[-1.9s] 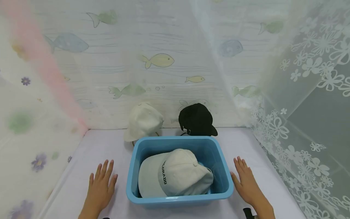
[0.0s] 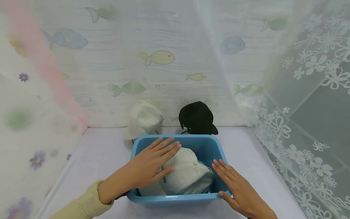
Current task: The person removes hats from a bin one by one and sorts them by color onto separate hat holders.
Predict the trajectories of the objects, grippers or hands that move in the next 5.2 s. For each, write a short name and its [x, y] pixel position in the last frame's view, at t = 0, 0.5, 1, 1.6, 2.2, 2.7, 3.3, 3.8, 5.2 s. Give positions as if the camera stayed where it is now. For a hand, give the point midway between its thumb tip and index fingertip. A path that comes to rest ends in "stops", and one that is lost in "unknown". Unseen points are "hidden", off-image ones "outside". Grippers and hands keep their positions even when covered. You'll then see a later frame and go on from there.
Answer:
white baseball cap with dark lettering: [179, 174] [179, 174] [179, 174] [180, 177] [180, 176] [180, 175] [181, 173] [180, 170] [171, 138]
left hand: [176, 156] [189, 150] [194, 159] [195, 161] [194, 160] [193, 158] [189, 155] [188, 152] [170, 112]

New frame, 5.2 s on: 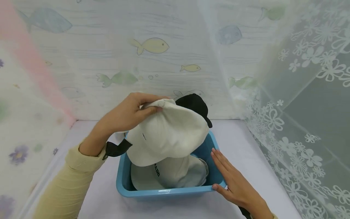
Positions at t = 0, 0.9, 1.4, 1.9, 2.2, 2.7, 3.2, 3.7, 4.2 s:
white baseball cap with dark lettering: [166, 132] [135, 97] [139, 107] [139, 111] [138, 111] [138, 111] [138, 111] [136, 113] [135, 115]
left hand: [165, 104] [130, 75] [137, 88] [138, 92] [136, 93] [134, 93] [129, 92] [104, 111] [104, 125]

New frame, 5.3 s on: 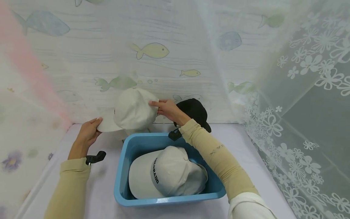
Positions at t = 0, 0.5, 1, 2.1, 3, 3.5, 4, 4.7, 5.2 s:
white baseball cap with dark lettering: [132, 111] [131, 114] [135, 117] [136, 118] [134, 118] [140, 124] stops
left hand: [101, 117] [102, 119] [107, 124] [109, 127] [101, 130] [101, 111] [141, 115] [180, 139] [187, 153]
right hand: [151, 102] [148, 108] [151, 112] [148, 116] [153, 122] [163, 134] [192, 155] [208, 171] [209, 171]

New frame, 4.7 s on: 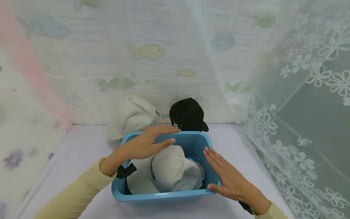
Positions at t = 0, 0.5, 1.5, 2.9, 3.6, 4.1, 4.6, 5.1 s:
white baseball cap with COLORADO lettering: [167, 170] [167, 170] [169, 174] [174, 169] [173, 160] [167, 145] [153, 114] [143, 106]
left hand: [175, 136] [182, 150] [181, 158] [180, 149] [177, 139] [167, 123] [148, 91] [138, 85]

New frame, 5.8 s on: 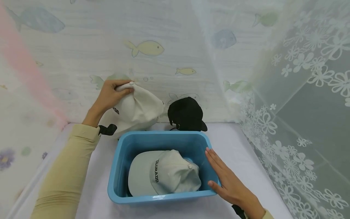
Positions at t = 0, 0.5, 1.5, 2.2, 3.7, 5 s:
white baseball cap with COLORADO lettering: [135, 110] [133, 113] [133, 114] [133, 114] [128, 116] [128, 112]
left hand: [133, 86] [134, 93] [133, 98] [122, 94] [102, 125] [100, 120]
right hand: [204, 166] [204, 166] [204, 166] [199, 163] [151, 109] [144, 101]

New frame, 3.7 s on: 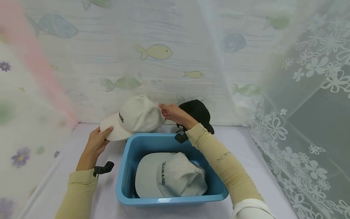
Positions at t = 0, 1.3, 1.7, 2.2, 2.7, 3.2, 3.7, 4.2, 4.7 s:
left hand: [110, 125] [108, 120] [108, 119] [108, 120] [113, 125] [115, 127] [114, 130] [96, 125] [105, 104]
right hand: [159, 110] [152, 102] [155, 107] [150, 112] [151, 117] [151, 114] [153, 113] [163, 112] [193, 142]

